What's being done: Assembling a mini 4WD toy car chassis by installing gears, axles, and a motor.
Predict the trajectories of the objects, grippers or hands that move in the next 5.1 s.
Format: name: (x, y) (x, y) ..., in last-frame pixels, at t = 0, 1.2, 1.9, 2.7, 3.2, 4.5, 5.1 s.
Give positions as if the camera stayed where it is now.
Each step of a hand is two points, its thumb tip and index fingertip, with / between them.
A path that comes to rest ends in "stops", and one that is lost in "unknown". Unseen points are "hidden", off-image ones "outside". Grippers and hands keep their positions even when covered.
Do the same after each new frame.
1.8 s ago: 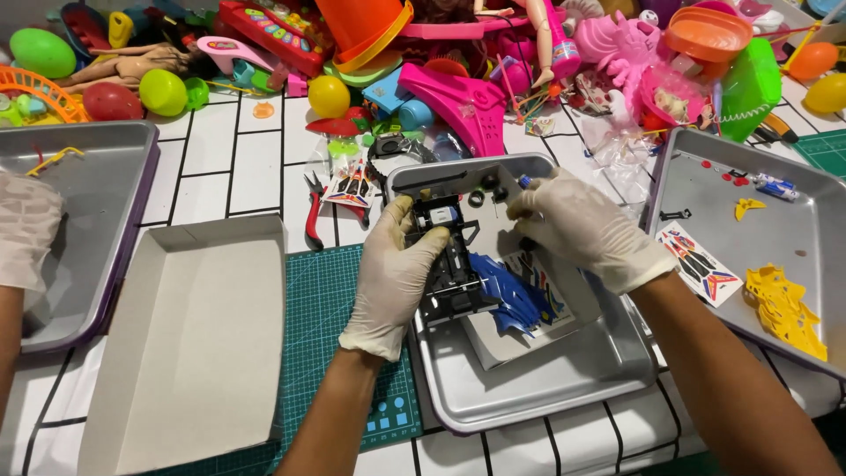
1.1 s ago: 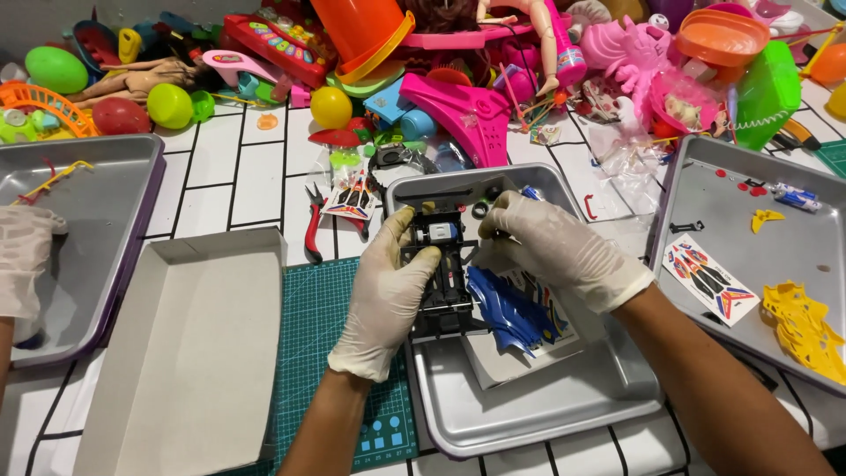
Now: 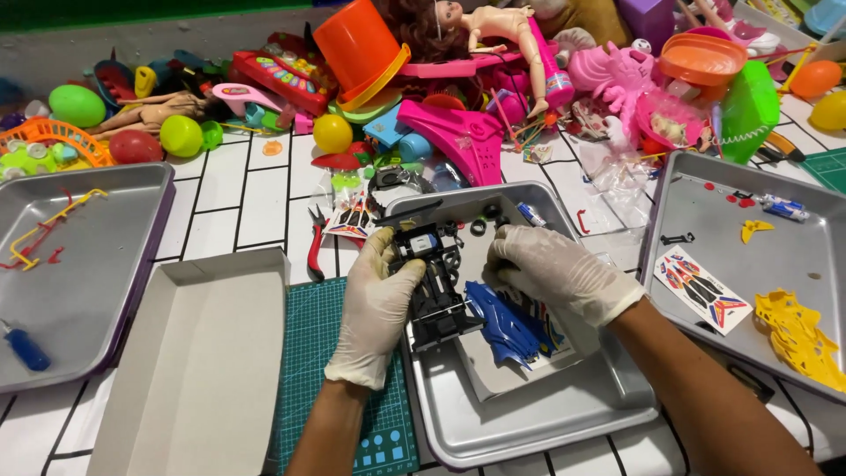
black toy car chassis: (432, 280) (412, 281) (431, 288) (454, 285) (442, 285) (429, 301) (421, 296)
left hand: (420, 269)/(389, 228) (415, 253)/(398, 222) (431, 274)/(409, 231) (446, 256)/(438, 228) (428, 248)/(414, 224) (427, 266)/(414, 230) (416, 264)/(403, 229)
right hand: (498, 275)/(484, 262) (477, 246)/(480, 242) (492, 252)/(484, 248) (461, 257)/(469, 258) (466, 226)/(465, 242) (500, 233)/(494, 230) (525, 213)/(521, 201)

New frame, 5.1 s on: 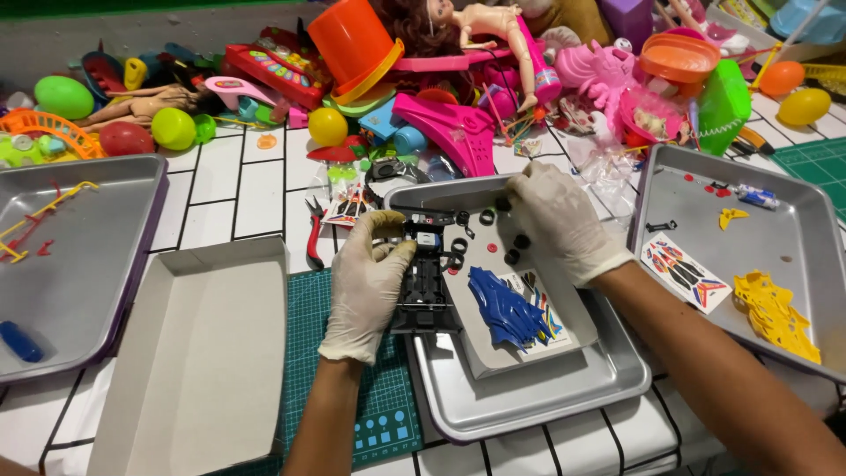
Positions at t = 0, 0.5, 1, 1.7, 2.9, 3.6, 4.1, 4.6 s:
black toy car chassis: (426, 272) (421, 278) (418, 278) (420, 278) (481, 293) stops
small light green gear: hidden hidden hidden (474, 209) (510, 213) (506, 242) stops
left hand: (417, 247)/(403, 214) (417, 252)/(411, 224) (402, 251)/(398, 229) (395, 228)/(395, 209) (510, 214)/(517, 223) (507, 239)/(512, 248) (497, 244)/(510, 248) (499, 239)/(499, 246)
right hand: (517, 202)/(513, 191) (496, 219)/(492, 205) (460, 207)/(477, 203) (476, 213)/(474, 205) (519, 207)/(513, 201) (527, 234)/(521, 225) (519, 236)/(513, 223) (529, 235)/(516, 227)

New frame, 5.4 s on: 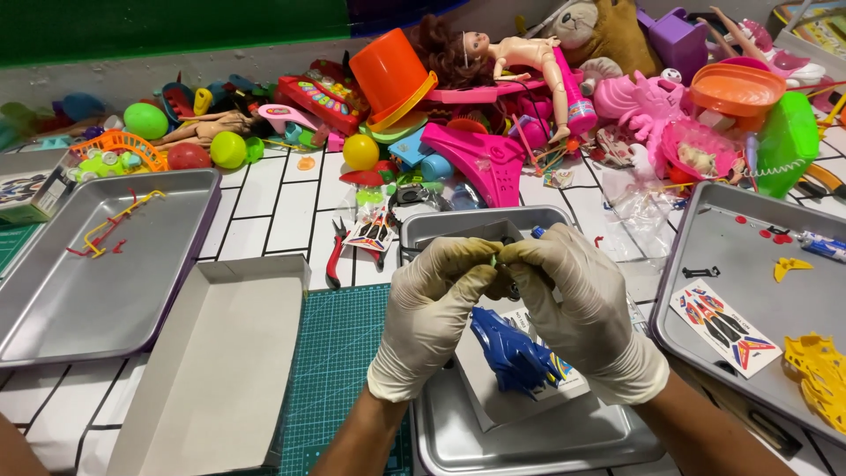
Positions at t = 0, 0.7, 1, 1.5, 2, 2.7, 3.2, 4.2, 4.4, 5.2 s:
black toy car chassis: (451, 337) (451, 337) (451, 337) (451, 337) (451, 337) (451, 337) (419, 310) stops
small light green gear: (496, 258) (496, 245) (490, 255) (487, 250) (479, 252) (468, 253) hidden hidden hidden hidden
left hand: (491, 272)/(490, 254) (483, 255)/(488, 238) (503, 260)/(496, 233) (494, 254)/(487, 224) (501, 264)/(493, 238) (436, 237)/(433, 200) (421, 295)/(410, 264) (410, 294)/(413, 264) stops
right hand: (518, 263)/(512, 252) (498, 257)/(500, 247) (502, 253)/(498, 258) (504, 255)/(507, 244) (507, 259)/(501, 262) (497, 245)/(490, 242) (449, 262)/(438, 253) (456, 268)/(436, 264) stops

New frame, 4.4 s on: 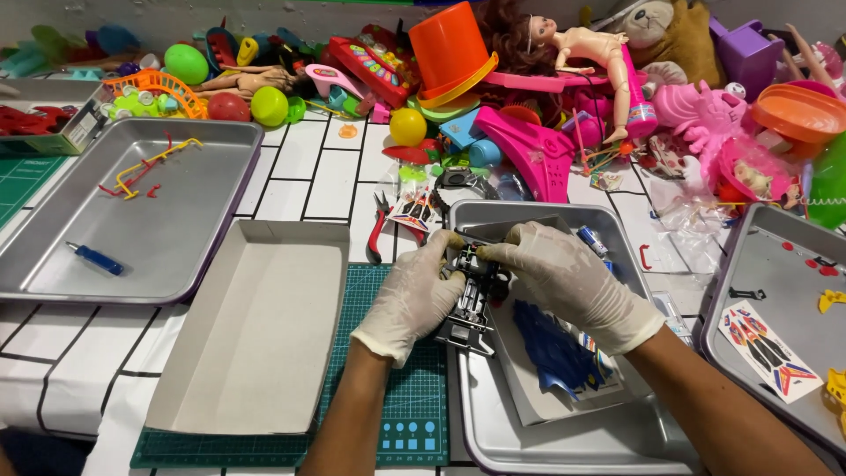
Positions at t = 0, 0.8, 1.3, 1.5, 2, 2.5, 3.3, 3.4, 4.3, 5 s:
black toy car chassis: (471, 299) (470, 300) (469, 299) (470, 299) (470, 299) (469, 296) (476, 265) (474, 264) (478, 266) (486, 269)
left hand: (458, 279)/(465, 248) (461, 279)/(469, 248) (459, 280)/(467, 247) (458, 278)/(465, 246) (459, 277)/(468, 244) (461, 275)/(472, 239) (476, 255)/(471, 204) (474, 251)/(468, 202) (486, 252)/(473, 204) (496, 258)/(487, 209)
right hand: (509, 265)/(480, 252) (504, 265)/(480, 256) (504, 266)/(487, 256) (501, 267)/(488, 257) (501, 268)/(496, 259) (501, 262)/(494, 252) (507, 229)/(512, 215) (507, 230)/(511, 215) (509, 228)/(508, 229) (508, 231)/(498, 225)

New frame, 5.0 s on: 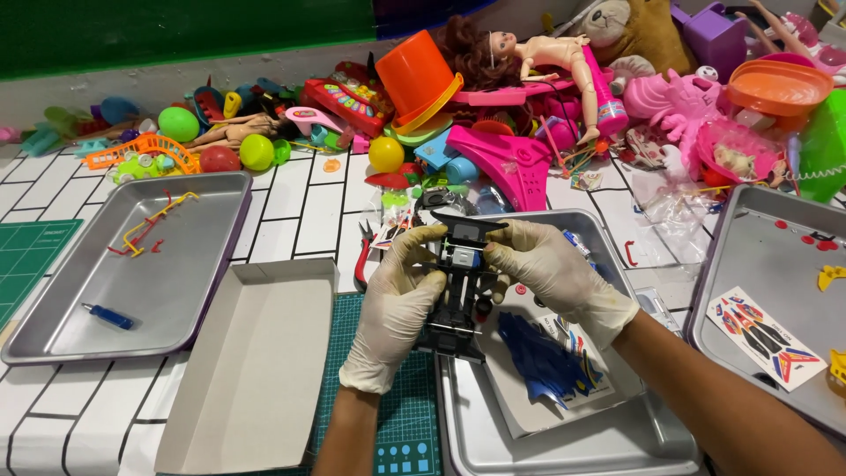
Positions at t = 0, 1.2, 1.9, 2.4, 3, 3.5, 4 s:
black toy car chassis: (457, 288) (472, 288) (475, 285) (479, 288) (477, 284) (482, 281) (476, 278)
left hand: (462, 278)/(450, 231) (435, 256)/(436, 247) (435, 259)/(436, 268) (437, 261)/(437, 267) (436, 256)/(438, 259) (445, 259)/(444, 258) (456, 275)/(445, 236)
right hand: (477, 248)/(470, 243) (484, 248)/(477, 240) (488, 246)/(476, 237) (488, 246)/(477, 235) (487, 241)/(479, 226) (491, 238)/(490, 226) (495, 235)/(493, 227)

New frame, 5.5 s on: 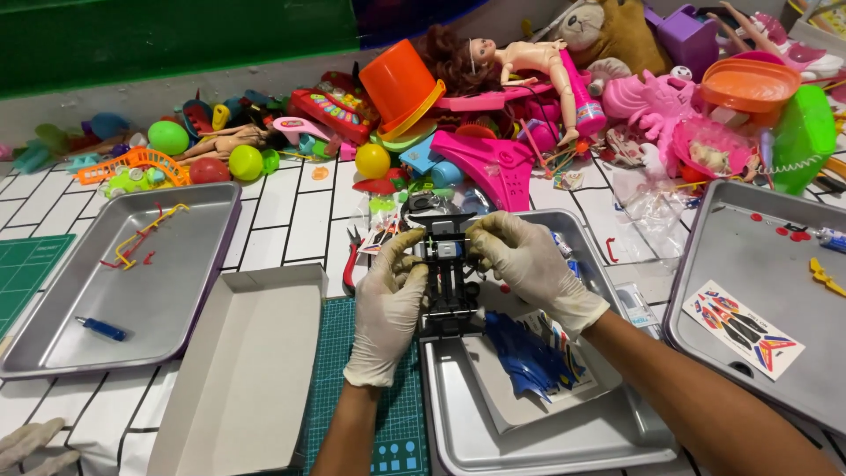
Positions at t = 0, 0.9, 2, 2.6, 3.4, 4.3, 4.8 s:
right hand: (474, 242)/(471, 238) (476, 240)/(470, 244) (477, 248)/(477, 235) (489, 226)/(483, 243) (475, 247)/(471, 238) stops

